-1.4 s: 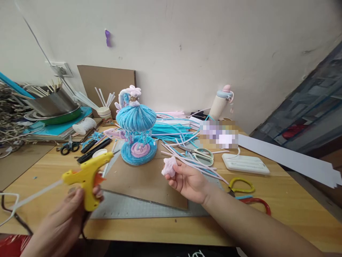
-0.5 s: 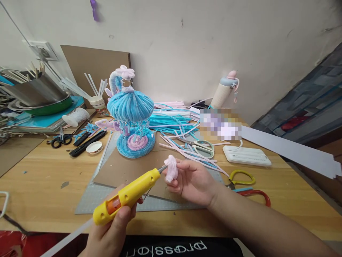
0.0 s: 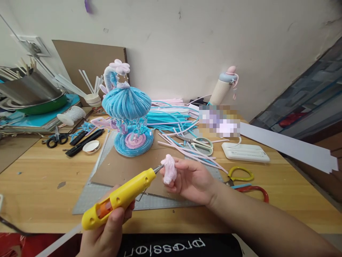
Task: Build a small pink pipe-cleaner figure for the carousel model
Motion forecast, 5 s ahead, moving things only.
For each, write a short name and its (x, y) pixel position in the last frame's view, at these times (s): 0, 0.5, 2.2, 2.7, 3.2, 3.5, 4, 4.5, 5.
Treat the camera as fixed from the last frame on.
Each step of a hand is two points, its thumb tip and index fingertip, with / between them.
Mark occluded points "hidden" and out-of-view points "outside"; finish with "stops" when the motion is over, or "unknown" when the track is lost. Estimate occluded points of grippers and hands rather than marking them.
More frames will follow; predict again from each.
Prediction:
yellow hot glue gun: (121, 199) (121, 201) hidden (122, 208) (93, 192) (62, 182) stops
small pink pipe-cleaner figure: (169, 171) (170, 171) (174, 165) (173, 164) (171, 151) (166, 159) (161, 162) (155, 160) (156, 162)
left hand: (119, 206)/(123, 199) (120, 203)/(127, 205) unknown
right hand: (175, 166)/(166, 164) (176, 166)/(166, 164) (180, 160)/(171, 160) (180, 159)/(170, 160) (175, 158)/(172, 149) (170, 165)/(166, 157) (164, 175)/(161, 164) (175, 149)/(171, 145) (180, 148)/(175, 145)

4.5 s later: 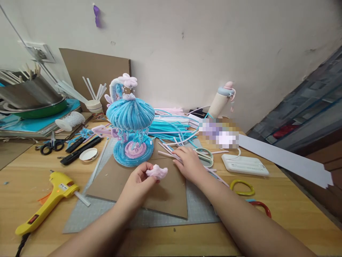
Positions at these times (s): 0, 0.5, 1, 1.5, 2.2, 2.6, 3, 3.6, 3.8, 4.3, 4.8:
long pink pipe cleaner: (193, 165) (192, 165) (191, 178) stops
left hand: (159, 175)/(157, 173) (158, 177)/(159, 173) (157, 181)/(156, 175) (158, 181)/(157, 176) (156, 181)/(152, 165) (157, 181)/(159, 169) (157, 181)/(160, 169) (157, 179)/(157, 170) (157, 179)/(157, 170) (157, 179)/(157, 170) (157, 182)/(157, 172)
right hand: (176, 160)/(172, 155) (183, 161)/(178, 157) (180, 180)/(172, 176) (180, 182)/(169, 174) (178, 183)/(164, 174) (178, 182)/(165, 176) (177, 182)/(165, 178) (177, 179)/(167, 175) (178, 179)/(166, 176) (176, 181)/(165, 178) (176, 183)/(165, 180)

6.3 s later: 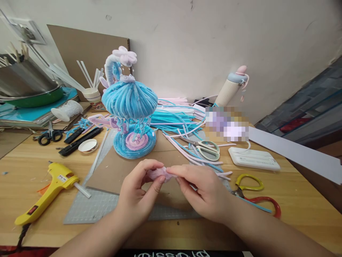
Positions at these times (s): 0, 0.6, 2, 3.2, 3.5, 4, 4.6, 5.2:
small pink pipe-cleaner figure: (160, 174) (160, 174) (160, 174) (162, 179) (161, 176) (167, 177) stops
left hand: (161, 177)/(162, 167) (161, 178)/(164, 166) (161, 177)/(159, 166) (161, 170)/(162, 164) (161, 169)/(159, 162) (169, 178)/(164, 165) (170, 179)/(169, 177) (171, 180)/(164, 169)
right hand: (181, 181)/(166, 173) (181, 182)/(165, 173) (181, 182)/(168, 173) (180, 183)/(171, 179) (179, 180)/(172, 173) (182, 175)/(177, 175) (182, 176)/(175, 177) (183, 175)/(176, 174)

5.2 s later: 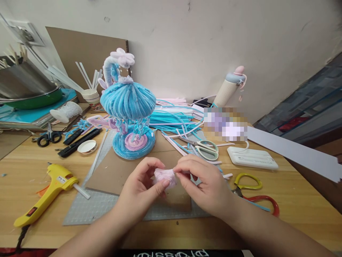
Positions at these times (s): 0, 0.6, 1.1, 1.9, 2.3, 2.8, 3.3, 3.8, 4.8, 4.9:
small pink pipe-cleaner figure: (165, 178) (167, 187) (160, 177) (163, 181) (165, 183) (168, 180) (174, 182) (175, 180) (170, 172) (170, 172)
long pink pipe cleaner: (199, 176) (199, 176) (192, 157) (221, 181) (242, 202) (180, 145) (174, 144) (168, 140) (171, 134) (168, 132)
left hand: (169, 180)/(163, 169) (171, 185)/(163, 167) (164, 184)/(154, 163) (153, 171)/(147, 159) (152, 172)/(145, 166) (140, 160)/(149, 158) (157, 175)/(162, 177) (161, 182)/(166, 178) (159, 177)/(162, 168) (159, 177)/(162, 168)
right hand: (181, 175)/(174, 174) (179, 179)/(171, 173) (167, 179)/(162, 176) (169, 185)/(167, 185) (175, 186)/(169, 188) (176, 176)/(171, 176) (179, 172)/(176, 178) (180, 172)/(176, 176) (175, 173)/(169, 172) (175, 174)/(170, 172)

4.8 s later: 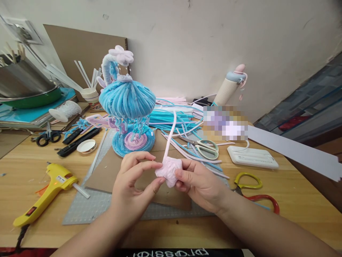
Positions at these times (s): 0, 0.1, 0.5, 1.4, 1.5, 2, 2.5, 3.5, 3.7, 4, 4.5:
long pink pipe cleaner: (171, 133) (168, 131) (169, 130) (176, 131) (172, 128) (174, 128) (169, 127) (178, 126) (176, 126) (171, 129) (169, 133)
left hand: (159, 177)/(162, 167) (159, 177)/(162, 167) (159, 177)/(163, 168) (159, 176)/(166, 161) (159, 177)/(166, 162) (159, 177)/(166, 160) (159, 179)/(166, 167) (159, 176)/(156, 164) (153, 172)/(153, 160) (151, 166)/(147, 163) (151, 162)/(147, 162)
right hand: (175, 172)/(169, 171) (174, 173)/(170, 172) (174, 174)/(171, 173) (174, 173)/(172, 173) (173, 174)/(171, 173) (174, 174)/(172, 174) (173, 176)/(170, 174) (173, 173)/(171, 174) (173, 173)/(170, 173) (171, 178)/(168, 178) (183, 175)/(171, 177)

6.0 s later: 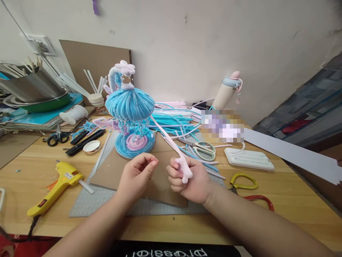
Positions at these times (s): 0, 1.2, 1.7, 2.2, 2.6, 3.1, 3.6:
small pink pipe-cleaner figure: (184, 169) (180, 173) (181, 172) (182, 173) (182, 172) (182, 174) (182, 178)
long pink pipe cleaner: (166, 136) (164, 143) (165, 143) (165, 143) (165, 143) (163, 144) (160, 149)
left hand: (157, 162)/(157, 164) (164, 166)/(168, 180) (176, 174)/(173, 167) (171, 175)/(172, 178) (173, 174)/(169, 164) (170, 171)/(171, 172) (169, 168)/(169, 171)
right hand: (181, 164)/(181, 169) (178, 167)/(175, 169) (180, 167)/(175, 167) (180, 166)/(176, 168) (179, 166)/(176, 168) (177, 168)/(176, 171) (176, 172)/(176, 178)

